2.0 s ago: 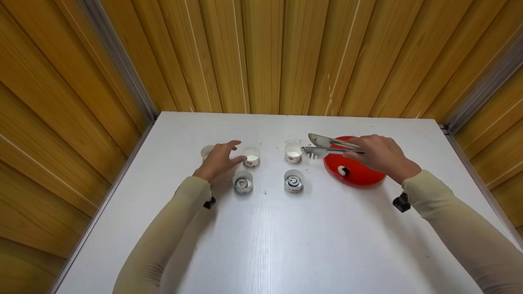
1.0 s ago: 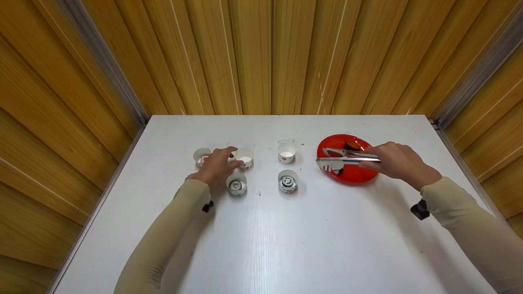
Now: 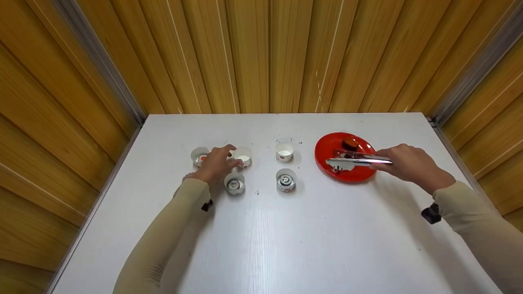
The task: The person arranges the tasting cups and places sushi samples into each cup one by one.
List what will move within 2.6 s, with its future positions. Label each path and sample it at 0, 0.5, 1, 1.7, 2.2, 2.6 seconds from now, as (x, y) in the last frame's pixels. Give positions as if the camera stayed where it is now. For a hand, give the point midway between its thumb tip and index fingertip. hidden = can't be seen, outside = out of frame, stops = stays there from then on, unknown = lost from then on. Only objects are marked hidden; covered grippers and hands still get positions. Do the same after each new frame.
metal serving tongs: (360, 160) (360, 160) (361, 161) (359, 158) (354, 150) (345, 143)
white sushi piece with black seaweed band: (336, 168) (337, 168) (337, 168) (335, 165) (331, 159) (322, 150)
right hand: (378, 169) (378, 170) (378, 170) (379, 168) (373, 159) (365, 151)

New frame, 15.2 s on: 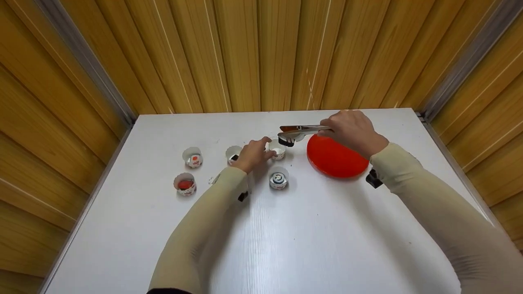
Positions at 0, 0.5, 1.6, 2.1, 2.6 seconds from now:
orange-topped seaweed sushi piece: (286, 140) (279, 144) (277, 146) (277, 150) (277, 150)
right hand: (326, 137) (318, 140) (316, 142) (318, 144) (328, 144)

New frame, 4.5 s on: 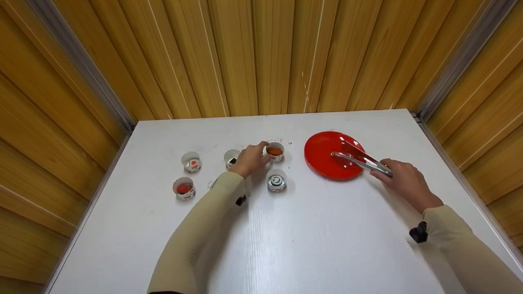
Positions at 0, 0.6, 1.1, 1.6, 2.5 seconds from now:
left hand: (275, 153) (274, 153) (274, 153) (274, 153) (260, 141)
right hand: (380, 175) (382, 179) (382, 185) stops

